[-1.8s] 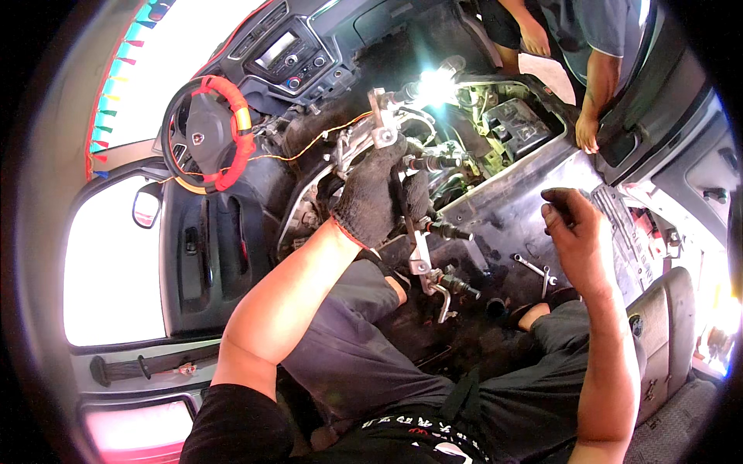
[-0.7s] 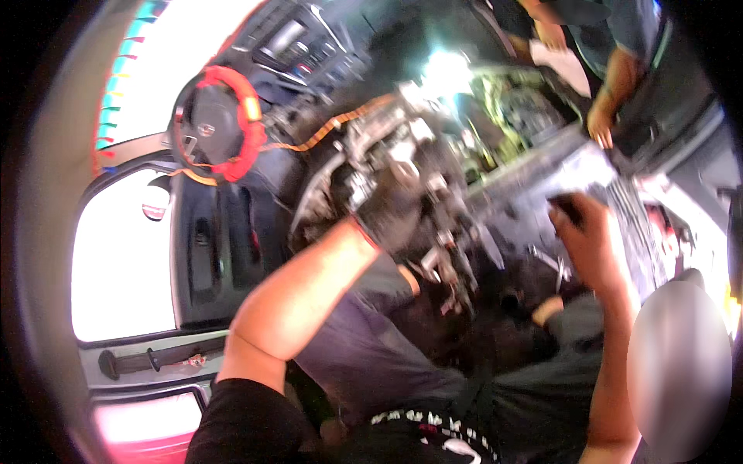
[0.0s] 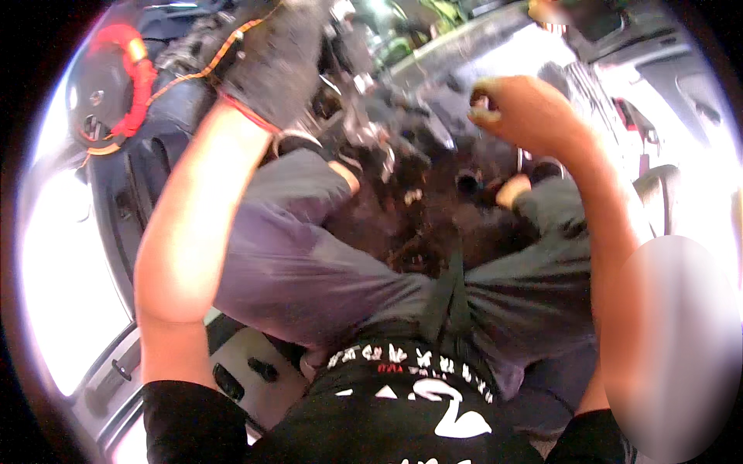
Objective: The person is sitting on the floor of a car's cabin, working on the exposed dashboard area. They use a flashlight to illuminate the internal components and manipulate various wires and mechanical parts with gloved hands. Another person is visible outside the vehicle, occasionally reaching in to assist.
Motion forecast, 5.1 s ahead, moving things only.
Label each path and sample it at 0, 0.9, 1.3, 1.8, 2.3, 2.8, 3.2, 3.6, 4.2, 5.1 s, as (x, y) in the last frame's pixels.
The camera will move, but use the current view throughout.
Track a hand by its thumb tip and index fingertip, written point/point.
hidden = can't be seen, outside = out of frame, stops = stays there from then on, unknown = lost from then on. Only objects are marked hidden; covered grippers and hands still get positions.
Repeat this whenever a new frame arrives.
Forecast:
metal fuel rail with injectors: (342, 81) (369, 39) (369, 32) (368, 26) (361, 24) (354, 23) (347, 18) (344, 24) (339, 32) (341, 42)
left hand: outside (375, 13)/(371, 29) (376, 23)/(369, 18) (380, 12)/(375, 10) (383, 14)/(382, 17) (363, 27)/(363, 7) (346, 4)/(351, 13) (334, 9)/(341, 35) (342, 5)/(360, 21) (331, 5)/(338, 20)
right hand: (485, 122)/(489, 110) (502, 118)/(503, 96) (500, 118)/(502, 95) (502, 120)/(502, 96) (506, 130)/(505, 103) (470, 182)/(473, 166) (479, 196)/(484, 190) (459, 223)/(470, 225) (452, 212)/(462, 211) (476, 101)/(469, 68)

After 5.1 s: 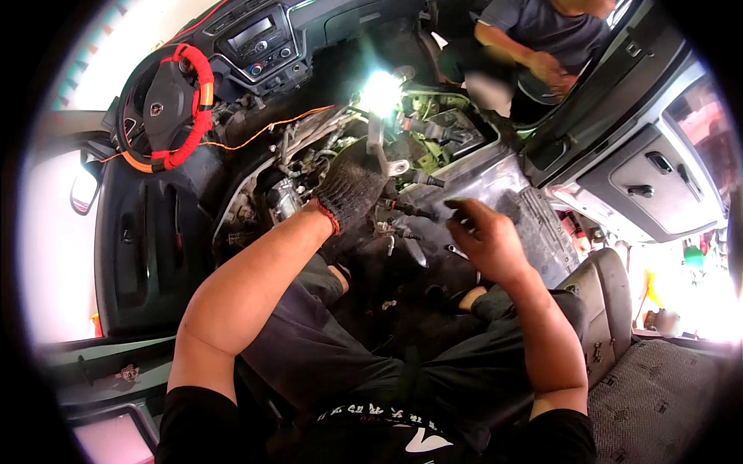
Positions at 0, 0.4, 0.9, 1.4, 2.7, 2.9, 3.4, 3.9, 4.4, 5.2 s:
metal fuel rail with injectors: (383, 176) (403, 187) (374, 190) (389, 189) (412, 186) (404, 188) (404, 193) (393, 174) (353, 187) (351, 184)
left hand: (385, 151)/(382, 159) (400, 176)/(396, 155) (374, 169)/(373, 159) (395, 181)/(398, 160) (417, 183)/(424, 170) (413, 192)/(419, 179) (416, 197)/(418, 182) (409, 189)/(415, 169) (366, 196)/(368, 173) (359, 193)/(357, 170)
right hand: (455, 225)/(453, 204) (490, 213)/(491, 201) (464, 221)/(473, 202) (459, 221)/(465, 199) (476, 216)/(479, 199) (491, 200)/(493, 185) (479, 223)/(485, 209) (470, 247)/(473, 226) (452, 287)/(455, 267) (459, 285)/(462, 271)

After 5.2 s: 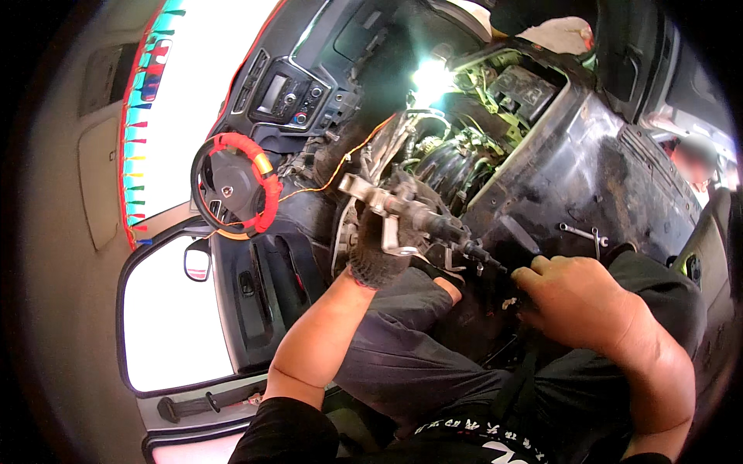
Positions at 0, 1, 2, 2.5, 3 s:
metal fuel rail with injectors: (401, 215) (438, 218) (480, 266) (484, 285) (479, 238)
left hand: (411, 222)/(404, 197) (448, 223)/(448, 209) (477, 260)/(480, 221) (474, 260)/(476, 222) (475, 249)/(470, 211)
right hand: (532, 306)/(535, 287) (535, 251)/(537, 228) (515, 323)/(522, 278) (516, 344)/(517, 299) (526, 309)/(518, 252)

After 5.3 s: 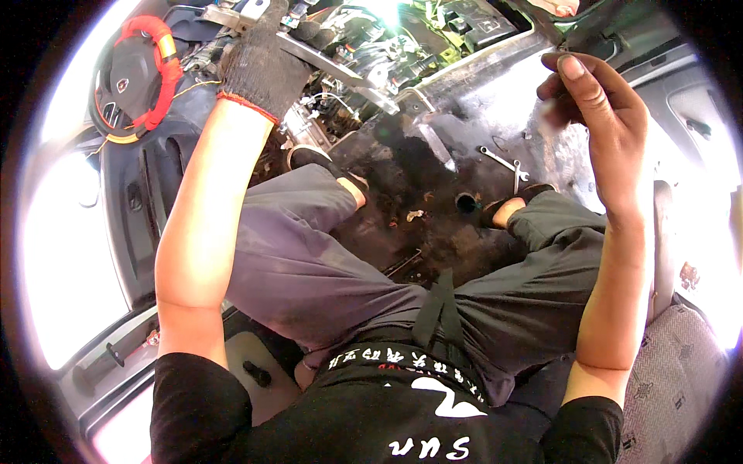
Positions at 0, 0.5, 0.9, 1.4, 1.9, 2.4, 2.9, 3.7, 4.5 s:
metal fuel rail with injectors: (313, 58) (330, 54) (323, 38) (337, 55) (345, 60) (350, 62) (354, 59) (404, 84) (330, 58)
left hand: (301, 39)/(303, 24) (321, 8)/(325, 1) (331, 21)/(334, 4) (328, 11)/(348, 14) (332, 36)/(350, 31) (344, 39)/(360, 29) (357, 53)/(368, 19) (401, 116)/(424, 74) (334, 54)/(334, 30)
right hand: (569, 60)/(546, 62) (554, 71)/(546, 85) (546, 76)/(538, 83) (531, 92)/(530, 94) (523, 100)/(526, 99) (523, 102)/(526, 100) (520, 105)/(524, 99) (509, 164)/(488, 111) (442, 220)/(438, 178)

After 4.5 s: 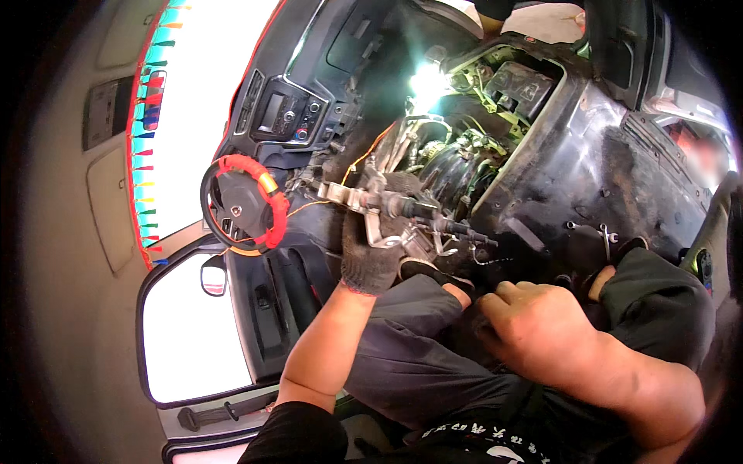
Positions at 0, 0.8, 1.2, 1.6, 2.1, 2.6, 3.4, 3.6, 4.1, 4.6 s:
metal fuel rail with injectors: (389, 215) (408, 211) (422, 193) (430, 202) (400, 171) (431, 189) (403, 227) (408, 230) (407, 229) (397, 232)
black and red handheld flashlight: (704, 267) (704, 267) (704, 273) (704, 280) (704, 289) hidden (540, 195) (533, 209) (544, 213) (534, 214)
left hand: (389, 213)/(386, 187) (376, 187)/(368, 165) (380, 195)/(375, 170) (382, 186)/(383, 161) (395, 173)/(407, 149) (422, 159)/(433, 157) (406, 202)/(410, 189) (410, 207)/(420, 186) (421, 213)/(435, 196) (399, 203)/(427, 190)
right hand: (494, 332)/(488, 298) (555, 289)/(567, 282) (507, 318)/(516, 312) (494, 347)/(499, 344) (689, 351)/(700, 337) unknown

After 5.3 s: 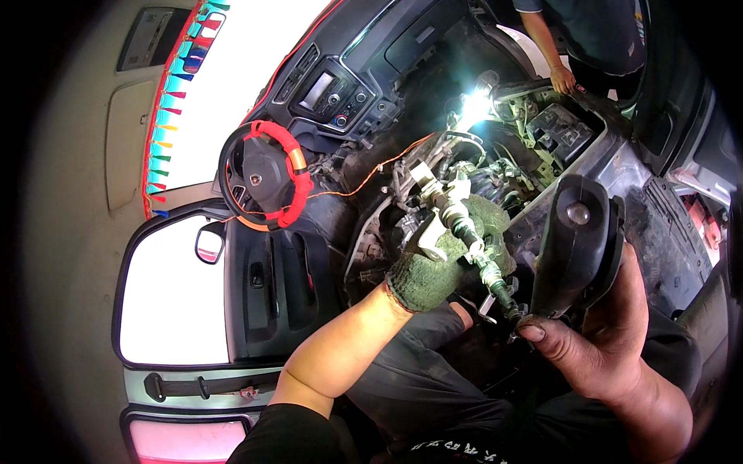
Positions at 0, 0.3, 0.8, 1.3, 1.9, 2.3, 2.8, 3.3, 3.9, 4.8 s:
metal fuel rail with injectors: (464, 238) (463, 236) (435, 232) (436, 232) (444, 233) (444, 231) (450, 227) (486, 237) (491, 226) (484, 217)
black and red handheld flashlight: (574, 248) (582, 235) (540, 262) (551, 262) (559, 267) (562, 264) (593, 249) (620, 238) (621, 229) (602, 205)
left hand: (478, 219)/(497, 212) (476, 216)/(492, 209) (430, 194)/(452, 186) (452, 217)/(460, 201) (453, 216)/(465, 202) (451, 207)/(471, 198) (442, 206)/(460, 209) (474, 250)/(484, 211) (481, 234)/(491, 205) (490, 226)/(493, 200)
right hand: (524, 342)/(574, 227) (534, 330)/(580, 220) (528, 331)/(568, 245) (523, 343)/(569, 245) (525, 337)/(574, 254) (525, 328)/(574, 252) (544, 317)/(592, 241) (574, 307)/(617, 212) (574, 302)/(618, 217) (587, 242)/(608, 200)

